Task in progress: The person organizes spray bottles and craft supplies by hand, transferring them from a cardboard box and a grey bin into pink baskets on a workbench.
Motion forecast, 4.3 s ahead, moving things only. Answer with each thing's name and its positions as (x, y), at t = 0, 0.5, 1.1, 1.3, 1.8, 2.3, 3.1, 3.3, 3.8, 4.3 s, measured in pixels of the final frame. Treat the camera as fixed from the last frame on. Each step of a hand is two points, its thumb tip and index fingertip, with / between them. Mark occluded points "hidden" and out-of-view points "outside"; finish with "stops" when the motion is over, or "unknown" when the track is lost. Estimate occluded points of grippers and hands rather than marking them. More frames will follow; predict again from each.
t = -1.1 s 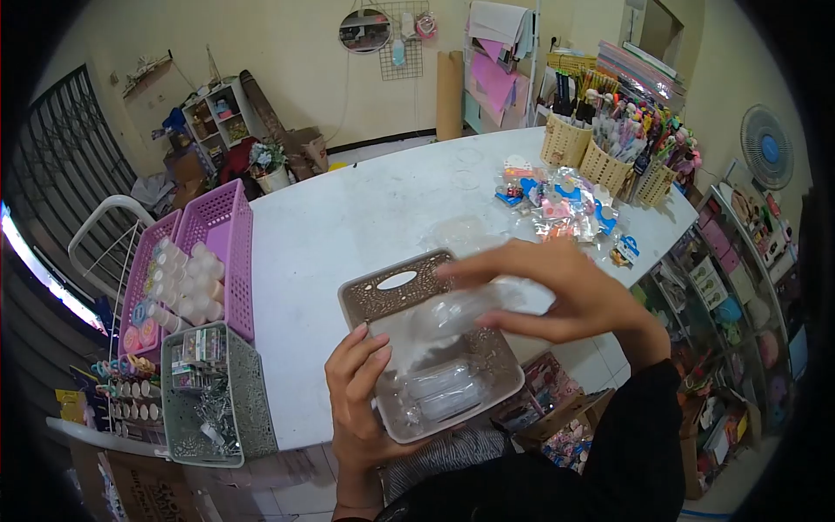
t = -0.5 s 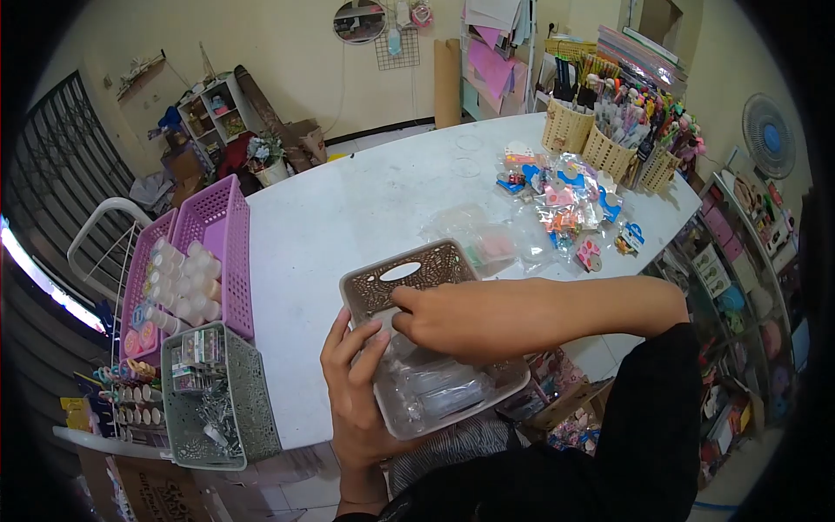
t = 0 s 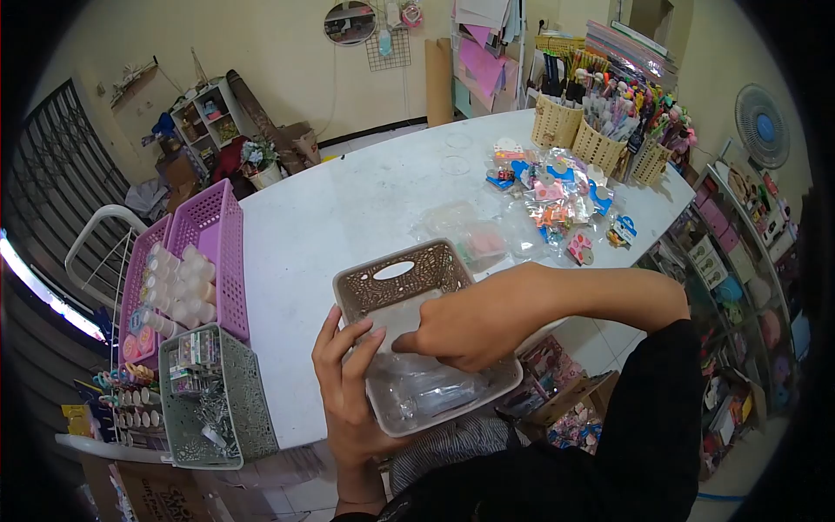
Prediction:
clear plastic-wrapped spray bottle: (417, 365) (427, 357) (424, 356) (419, 354) (410, 356) (421, 355) (419, 354) (418, 357) (422, 360) (434, 355)
clear plastic-wrapped spray bottle: (521, 235) (521, 235) (523, 214) (538, 195) (393, 329) (413, 329) (411, 325) (411, 329) (415, 335) (431, 331)
plastic-wrapped bottle with pink cap: (483, 241) (483, 241) (483, 241) (483, 241) (483, 241) (483, 241) (482, 230) (401, 292) (413, 300) (424, 308)
left hand: (444, 397)/(382, 332) (452, 414)/(379, 337) (445, 399)/(382, 336) (442, 397)/(374, 331) (447, 399)/(351, 331) (457, 412)/(364, 326) (458, 412)/(364, 325) (459, 410)/(361, 326) (460, 407)/(365, 325) (461, 406)/(371, 329)
right hand: (447, 351)/(412, 342) (535, 230)/(510, 182) (536, 240)/(524, 194) (558, 209)/(542, 169) (437, 323)/(399, 309) (491, 231)/(446, 192) (503, 243)/(470, 186) (429, 299)/(408, 269) (399, 306)/(387, 294) (468, 258)/(445, 219)

